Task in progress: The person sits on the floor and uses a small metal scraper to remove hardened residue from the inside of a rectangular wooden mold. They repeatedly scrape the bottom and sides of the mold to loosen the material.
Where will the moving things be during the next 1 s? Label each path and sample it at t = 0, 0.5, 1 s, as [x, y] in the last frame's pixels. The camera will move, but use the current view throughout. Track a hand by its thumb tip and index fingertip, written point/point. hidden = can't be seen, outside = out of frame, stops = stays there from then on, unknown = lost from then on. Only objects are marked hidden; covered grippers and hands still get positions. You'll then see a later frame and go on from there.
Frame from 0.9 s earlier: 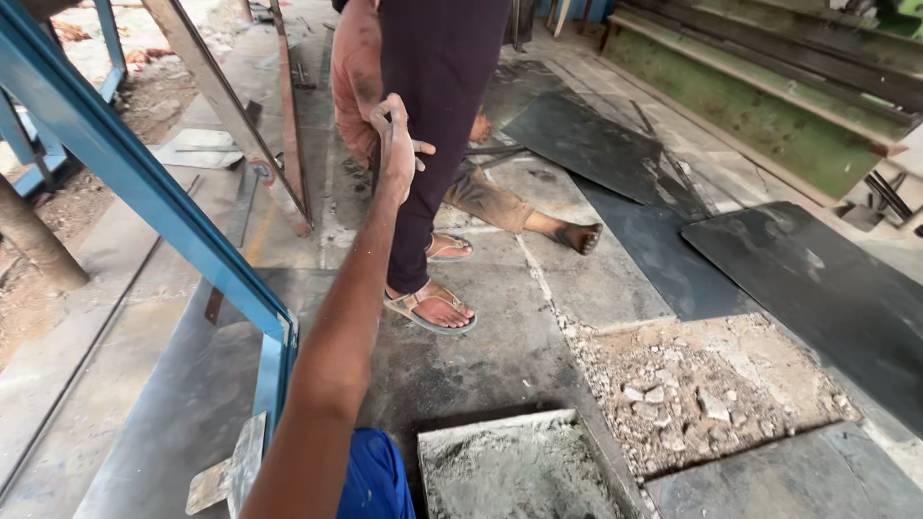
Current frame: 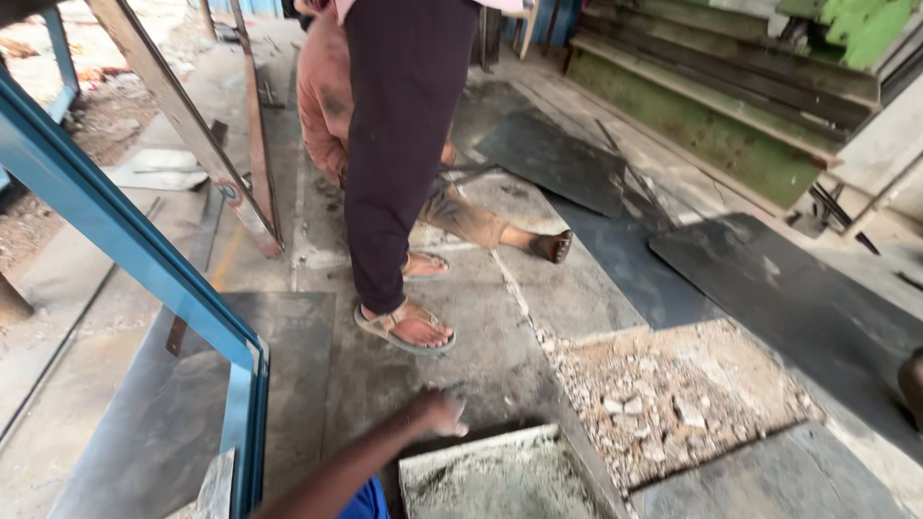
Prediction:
left hand: [471, 438]/[467, 394] [460, 451]/[456, 435] [458, 441]/[457, 441]

